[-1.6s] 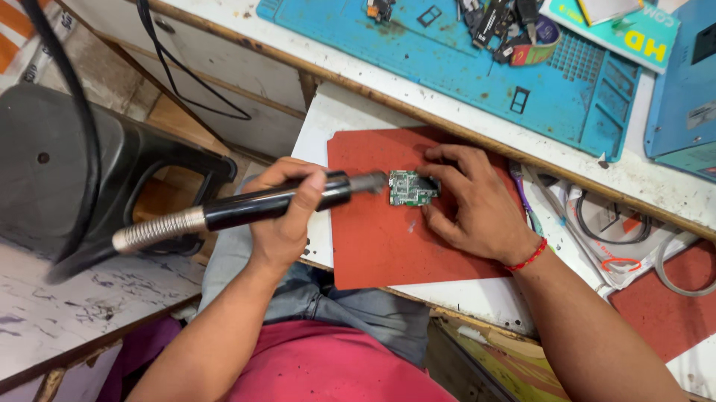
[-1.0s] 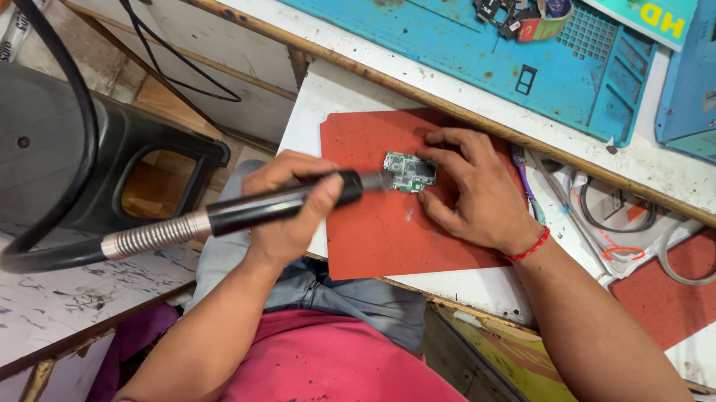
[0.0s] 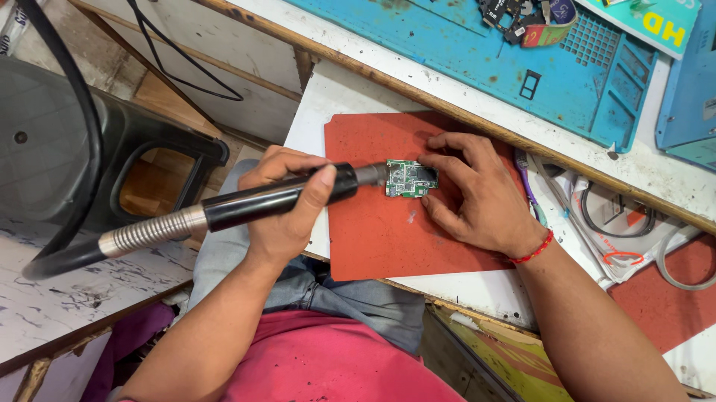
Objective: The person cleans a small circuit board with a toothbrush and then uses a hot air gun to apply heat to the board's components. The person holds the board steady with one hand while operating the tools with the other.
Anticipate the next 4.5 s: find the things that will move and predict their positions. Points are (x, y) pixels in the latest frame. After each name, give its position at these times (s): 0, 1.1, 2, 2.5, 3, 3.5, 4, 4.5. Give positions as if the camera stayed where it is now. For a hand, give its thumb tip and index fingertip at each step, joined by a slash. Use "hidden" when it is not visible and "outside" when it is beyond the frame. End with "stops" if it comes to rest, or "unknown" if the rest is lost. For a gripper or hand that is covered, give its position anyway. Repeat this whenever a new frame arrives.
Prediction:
black hot air gun: (255, 204) (260, 200) (254, 189) (258, 202) (270, 211) (260, 207) (253, 201) (258, 196)
small green circuit board: (411, 179) (393, 170) (395, 174) (390, 176) (390, 179) (390, 173) (394, 173) (396, 176)
left hand: (328, 174)/(322, 169) (344, 188)/(333, 162) (328, 177)/(324, 165) (333, 184)/(324, 166) (347, 198)/(338, 175) (346, 190)/(335, 171) (338, 191)/(332, 174) (343, 186)/(333, 168)
right hand: (429, 201)/(424, 157) (423, 188)/(421, 153) (421, 181)/(422, 153) (420, 184)/(420, 156) (418, 190)/(415, 159) (420, 186)/(415, 155) stops

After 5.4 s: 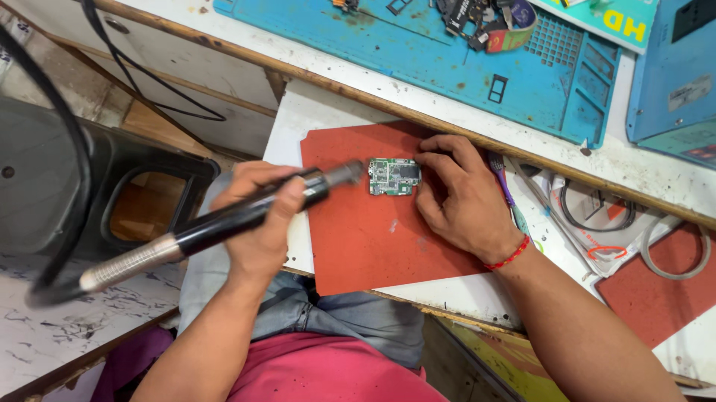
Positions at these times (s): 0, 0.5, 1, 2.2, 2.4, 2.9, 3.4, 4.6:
black hot air gun: (233, 219) (240, 223) (256, 234) (263, 232) (261, 231) (244, 215) (242, 217) (248, 241)
small green circuit board: (394, 176) (397, 186) (396, 186) (388, 186) (389, 188) (391, 184) (400, 178) (405, 197)
left hand: (307, 196)/(301, 182) (322, 205)/(313, 189) (333, 213)/(321, 195) (348, 231)/(335, 199) (348, 229)/(335, 200) (327, 200)/(312, 175) (318, 197)/(309, 181) (321, 220)/(312, 204)
right hand: (422, 185)/(416, 155) (418, 206)/(406, 166) (418, 205)/(409, 160) (417, 206)/(406, 163) (419, 204)/(407, 163) (418, 195)/(408, 162) (413, 207)/(411, 157) (421, 218)/(410, 179)

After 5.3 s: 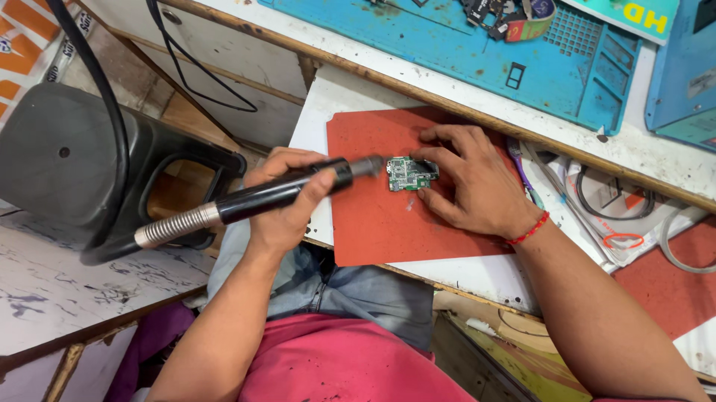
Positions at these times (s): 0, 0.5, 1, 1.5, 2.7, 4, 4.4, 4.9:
black hot air gun: (266, 197) (269, 202) (276, 202) (281, 201) (275, 200) (280, 209) (277, 201) (275, 200)
small green circuit board: (412, 173) (413, 173) (404, 176) (401, 181) (398, 182) stops
left hand: (330, 181)/(322, 168) (342, 186)/(329, 169) (351, 193)/(339, 168) (353, 192)/(340, 170) (354, 194)/(339, 171) (356, 203)/(341, 172) stops

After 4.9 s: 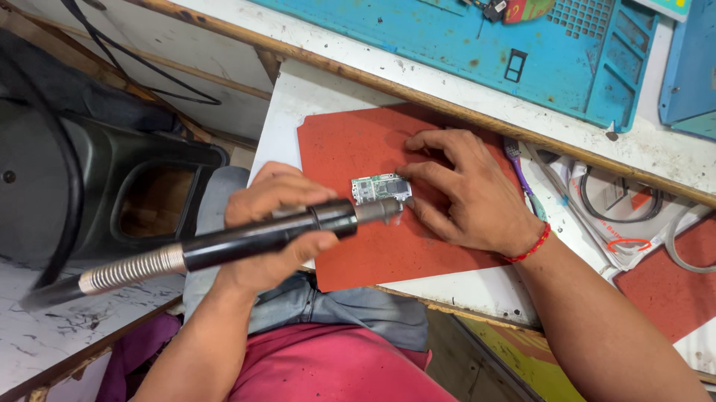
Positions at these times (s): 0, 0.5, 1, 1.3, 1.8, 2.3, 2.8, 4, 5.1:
black hot air gun: (244, 241) (244, 245) (243, 249) (234, 240) (253, 253) (248, 246) (255, 247) (239, 247) (232, 191)
left hand: (335, 231)/(318, 196) (333, 234)/(317, 194) (336, 232)/(316, 195) (327, 217)/(303, 189) (343, 240)/(325, 201) (340, 235)/(323, 190) (346, 236)/(325, 193) (327, 224)/(309, 189) (335, 167)/(319, 171)
right hand: (418, 206)/(406, 171) (414, 205)/(407, 170) (415, 197)/(410, 165) (415, 195)/(414, 163) (416, 195)/(413, 162) (414, 195)/(411, 162) (415, 200)/(408, 168) (414, 193)/(412, 161) (413, 221)/(406, 178)

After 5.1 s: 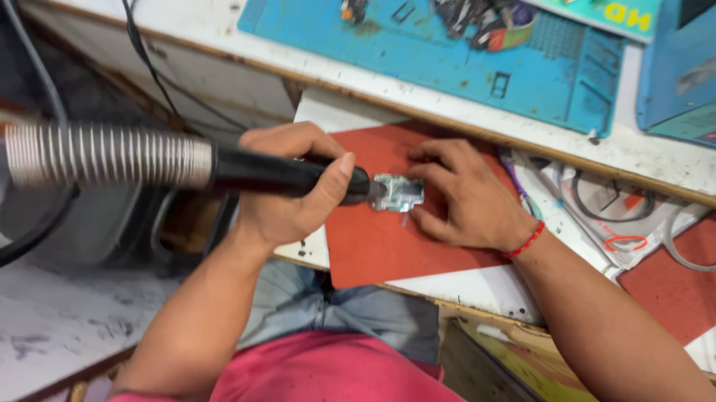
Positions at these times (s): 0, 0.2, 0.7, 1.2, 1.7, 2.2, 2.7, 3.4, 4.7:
black hot air gun: (257, 173) (276, 188) (276, 199) (261, 176) (244, 169) (236, 158) (244, 155) (278, 228) (268, 228)
small green circuit board: (398, 192) (397, 196) (396, 197) (394, 195) (390, 193) (390, 193) (389, 191) (386, 178) (389, 188)
left hand: (344, 153)/(331, 160) (368, 178)/(361, 179) (376, 186)/(362, 183) (356, 174)/(346, 173) (353, 168)/(347, 164) (350, 161)/(344, 161) (359, 157)/(349, 159) (325, 208)/(334, 191) (338, 207)/(331, 187)
right hand: (418, 213)/(410, 173) (418, 221)/(411, 180) (415, 218)/(410, 178) (412, 215)/(406, 175) (410, 214)/(404, 175) (411, 215)/(406, 176) (408, 216)/(402, 176) (417, 200)/(401, 157) (417, 200)/(411, 169)

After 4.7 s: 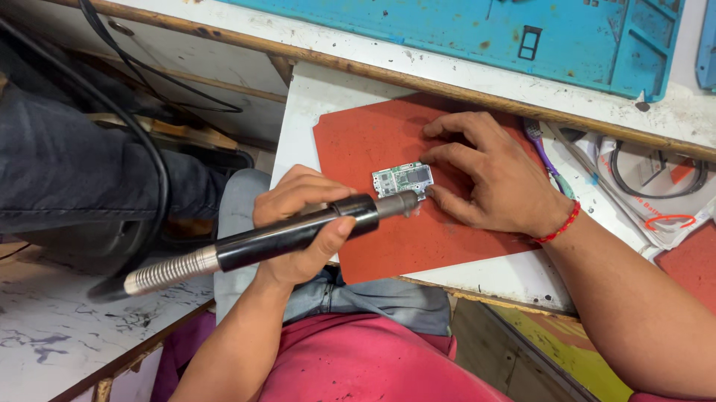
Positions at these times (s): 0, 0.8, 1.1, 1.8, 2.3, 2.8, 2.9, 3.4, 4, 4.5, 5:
black hot air gun: (274, 240) (273, 224) (281, 240) (277, 236) (272, 231) (289, 223) (293, 224) (269, 221) (274, 235) (270, 225) (267, 226)
left hand: (348, 212)/(339, 188) (351, 202)/(341, 179) (362, 213)/(347, 187) (353, 210)/(341, 187) (352, 211)/(337, 187) (348, 204)/(344, 186) (353, 204)/(344, 185) (345, 195)/(340, 179) (349, 204)/(340, 185) (347, 201)/(338, 184) (342, 200)/(336, 179)
right hand: (435, 193)/(427, 160) (437, 192)/(428, 158) (439, 190)/(428, 155) (443, 187)/(433, 155) (442, 185)/(434, 154) stops

